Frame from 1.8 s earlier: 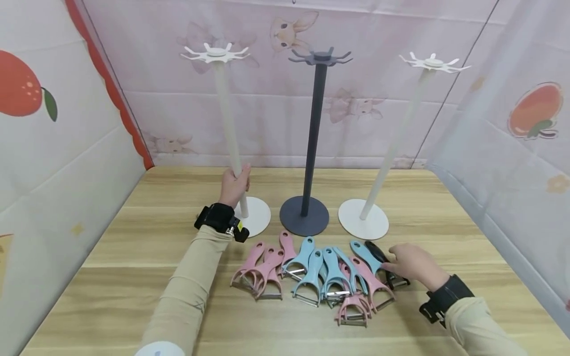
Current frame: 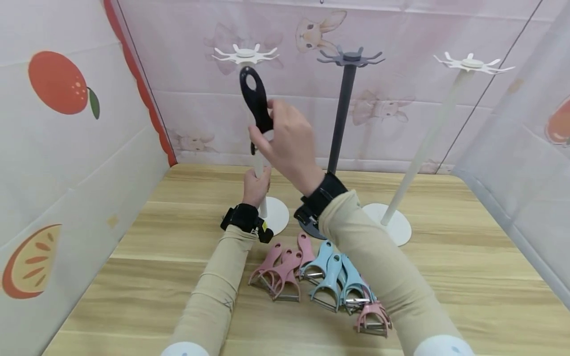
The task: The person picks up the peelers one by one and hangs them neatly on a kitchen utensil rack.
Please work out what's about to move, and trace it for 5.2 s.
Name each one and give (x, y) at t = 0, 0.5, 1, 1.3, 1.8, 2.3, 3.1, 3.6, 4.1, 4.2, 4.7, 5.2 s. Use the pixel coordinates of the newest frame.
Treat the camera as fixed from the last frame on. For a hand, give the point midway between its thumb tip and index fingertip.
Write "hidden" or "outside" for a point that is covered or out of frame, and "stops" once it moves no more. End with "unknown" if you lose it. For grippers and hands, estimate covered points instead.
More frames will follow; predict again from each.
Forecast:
black peeler: (258, 107) (242, 94) stops
light blue peeler: hidden hidden hidden hidden hidden (387, 263) (381, 233) (322, 161) (274, 91) (268, 86) (260, 93) (260, 93)
right hand: (255, 116) (240, 108) (262, 149) (284, 183) (344, 236) (380, 265) (376, 232) (319, 162) (270, 96) (264, 91) (263, 104) (283, 145)

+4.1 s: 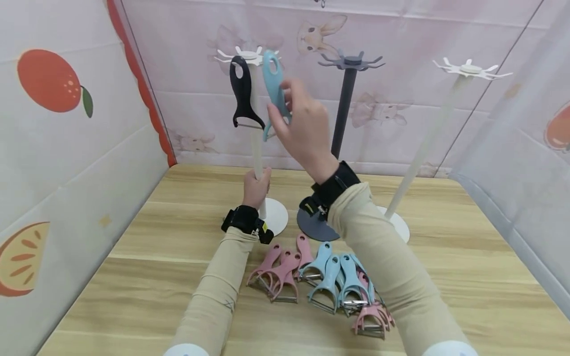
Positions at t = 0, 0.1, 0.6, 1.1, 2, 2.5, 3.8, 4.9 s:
light blue peeler: (275, 93) (270, 88) (261, 95) stops
pink peeler: (392, 293) (392, 293) (392, 293) (392, 293) (392, 293) (390, 291) (391, 268) (298, 103)
right hand: (272, 98) (267, 93) (265, 106) (284, 146) (352, 224) (387, 293) (390, 274) (296, 121)

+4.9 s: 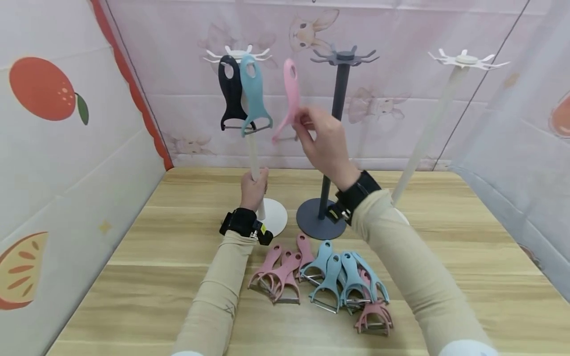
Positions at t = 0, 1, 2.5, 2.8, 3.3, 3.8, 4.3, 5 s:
pink peeler: (291, 101) (268, 91) stops
light blue peeler: (371, 276) (371, 276) (373, 276) (373, 260) (335, 201) (295, 122) (274, 80) (274, 90)
right hand: (290, 120) (292, 171) (361, 263) (360, 249) (327, 193) (293, 115) (271, 70) (283, 131)

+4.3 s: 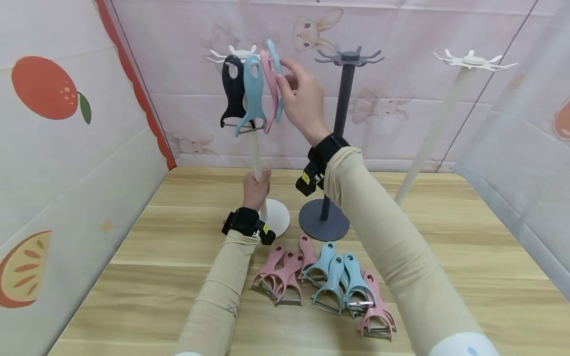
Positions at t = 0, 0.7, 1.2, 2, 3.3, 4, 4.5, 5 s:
light blue peeler: (278, 80) (278, 92) stops
light blue peeler: (355, 280) (355, 280) (355, 280) (356, 280) (298, 108) (275, 72) (263, 73) (262, 78)
right hand: (275, 70) (286, 132) (305, 196) (345, 271) (297, 96) (271, 65) (264, 77) (269, 78)

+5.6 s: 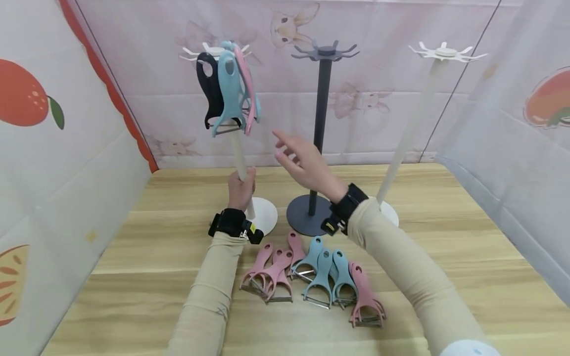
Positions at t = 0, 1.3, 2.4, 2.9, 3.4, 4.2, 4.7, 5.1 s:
pink peeler: (257, 267) (257, 267) (261, 263) (266, 217) (323, 117) (332, 86) stops
left hand: (250, 176) (249, 212) (258, 262) (266, 214) (318, 116) (329, 84) (311, 135) (289, 196)
right hand: (272, 143) (329, 235) (298, 163) stops

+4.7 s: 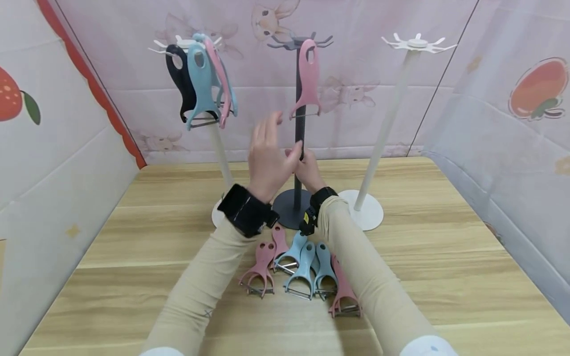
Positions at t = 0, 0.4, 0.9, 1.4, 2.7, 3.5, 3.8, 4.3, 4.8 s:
pink peeler: (262, 268) (262, 268) (262, 268) (262, 267) (275, 93) (291, 81) stops
left hand: (287, 128) (270, 190) (262, 236) (263, 260) (263, 84) (275, 88) (268, 117) (274, 196) (259, 236)

